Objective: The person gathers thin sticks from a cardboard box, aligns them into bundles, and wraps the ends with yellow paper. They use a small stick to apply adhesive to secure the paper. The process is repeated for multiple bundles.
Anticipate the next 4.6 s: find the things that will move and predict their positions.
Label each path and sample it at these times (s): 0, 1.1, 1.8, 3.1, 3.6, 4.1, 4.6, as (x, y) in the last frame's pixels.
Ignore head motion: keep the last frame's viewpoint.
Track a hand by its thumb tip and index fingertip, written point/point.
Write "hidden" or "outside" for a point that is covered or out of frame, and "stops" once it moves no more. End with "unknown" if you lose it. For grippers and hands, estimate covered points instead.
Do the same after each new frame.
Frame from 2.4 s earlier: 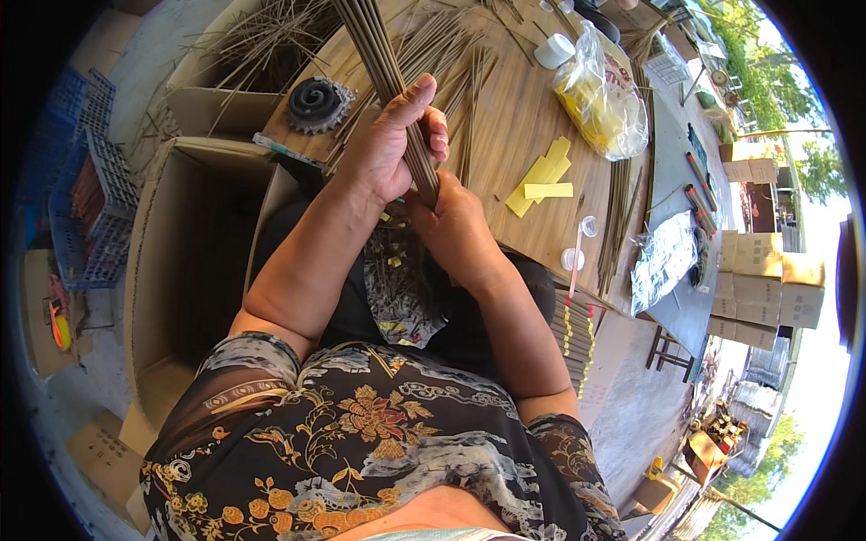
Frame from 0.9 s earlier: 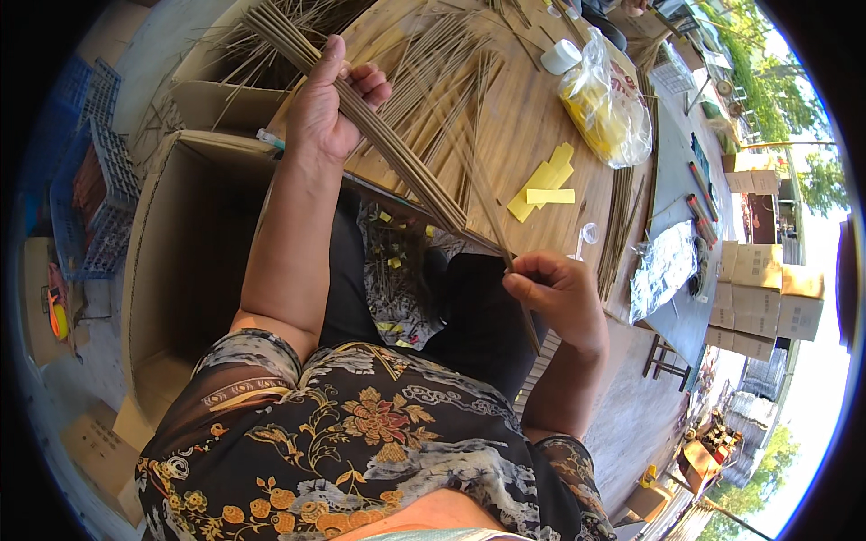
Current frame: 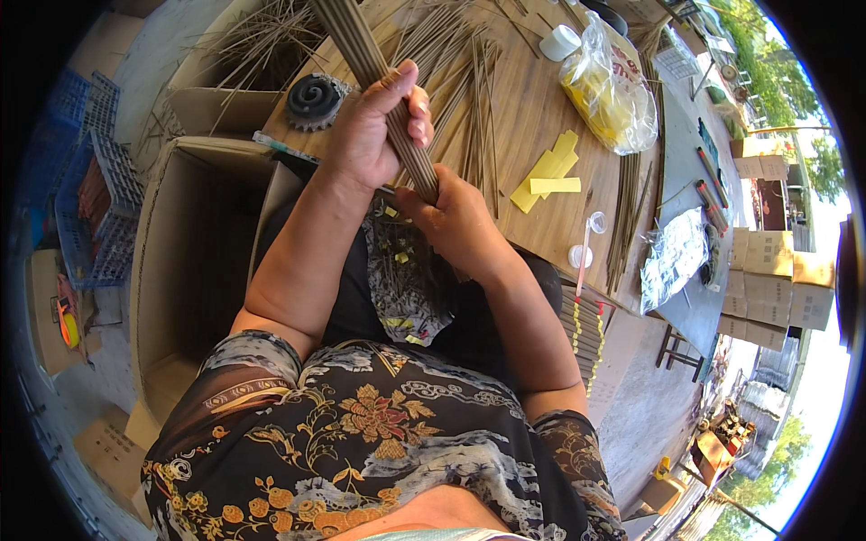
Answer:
bundle of thin brown sticks: (387, 95) (360, 98) (541, 87) (549, 105) (578, 111) (622, 147) (647, 195)
left hand: (404, 64)/(406, 94) (348, 8)/(346, 69) (627, 105)/(594, 114) (587, 116)/(559, 126) (591, 125)/(563, 134) (613, 151)/(585, 147) (609, 176)/(605, 160)
right hand: (398, 199)/(420, 203) (453, 124)/(458, 127) (481, 165)/(510, 128) (626, 155)/(643, 105) (700, 99)/(697, 38) (765, 170)/(762, 136) (777, 274)/(787, 254)

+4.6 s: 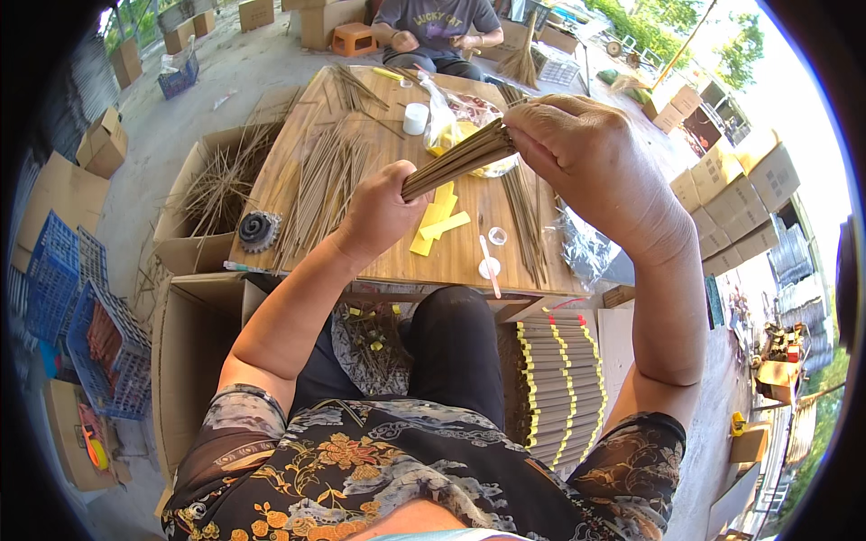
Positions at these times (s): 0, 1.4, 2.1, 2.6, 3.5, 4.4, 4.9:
bundle of thin brown sticks: (422, 180) (375, 170) (360, 185) (350, 184) (448, 256) stops
left hand: (429, 190)/(417, 181) (406, 160)/(392, 181) (397, 182)/(388, 191) (391, 205)/(390, 202) (435, 299)/(430, 282) (431, 303)/(425, 289) (422, 310)/(418, 291)
right hand: (526, 139)/(524, 120) (407, 238)/(418, 211) (355, 268)/(358, 261) (421, 239)/(420, 219) (453, 199)/(446, 223) (469, 211)/(458, 250) (460, 209)/(458, 251)

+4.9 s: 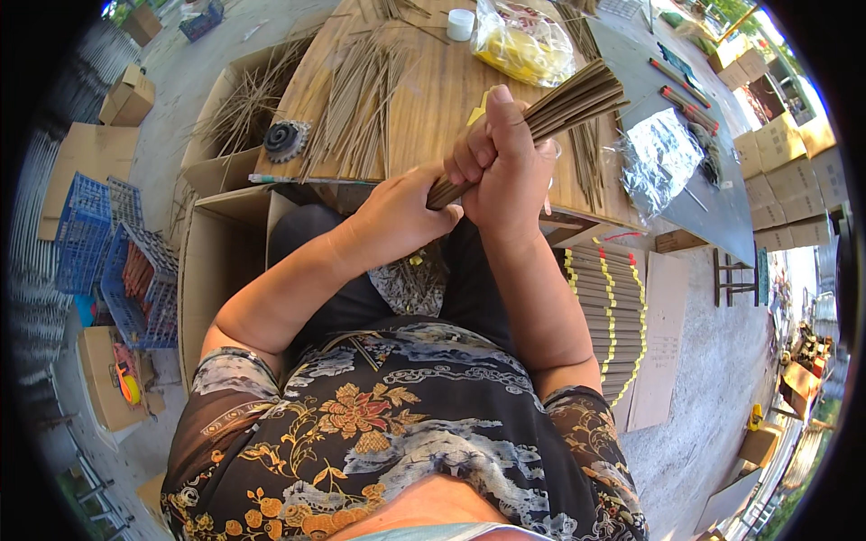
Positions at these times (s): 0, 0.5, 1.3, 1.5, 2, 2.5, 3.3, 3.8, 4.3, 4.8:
bundle of thin brown sticks: (490, 156) (498, 156) (490, 154) (490, 159) (475, 176) (442, 197) (384, 158) (376, 145) (377, 144) (366, 142)
left hand: (457, 217)/(454, 195) (467, 223)/(466, 206) (458, 201)/(450, 182) (463, 212)/(459, 200) (450, 220)/(446, 198) (413, 200)/(435, 234) (368, 172)/(388, 200) (357, 149)/(382, 184) (357, 149)/(380, 185) (348, 148)/(373, 182)
right hand: (502, 94)/(500, 143) (519, 95)/(510, 142) (497, 95)/(494, 143) (498, 98)/(496, 143) (493, 107)/(493, 148) (468, 108)/(471, 158) (535, 47)/(512, 39) (468, 152)/(482, 142) (467, 152)/(480, 140) (480, 248)/(424, 250)

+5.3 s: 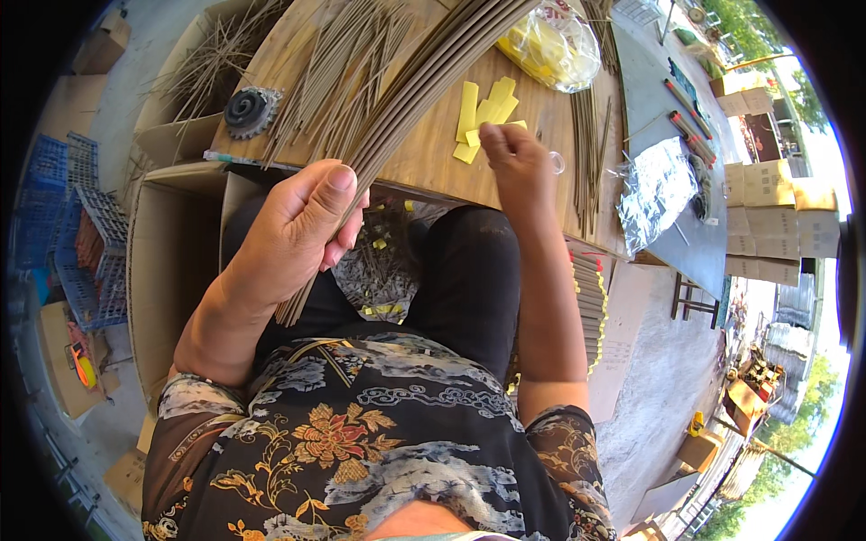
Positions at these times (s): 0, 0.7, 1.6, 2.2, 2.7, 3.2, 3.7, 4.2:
bundle of thin brown sticks: (372, 149) (372, 155) (374, 166) (372, 208) (374, 229) (377, 230) (378, 230) (385, 230)
yellow paper strip: hidden (473, 123) (499, 125) (436, 276) (376, 249) (374, 238) (377, 244) (382, 246)
left hand: (342, 165)/(366, 205) (347, 171)/(366, 212) (353, 173)/(369, 216) (365, 208)/(376, 249) (370, 234)/(384, 257) (353, 226)/(385, 264) (365, 225)/(383, 271) (369, 225)/(379, 270)
right hand: (480, 136)/(488, 144) (468, 145)/(473, 148) (516, 122)/(518, 117) (435, 240)/(428, 223) (381, 242)/(409, 237) (380, 246)/(406, 245) (383, 246)/(407, 248) (388, 248)/(417, 245)

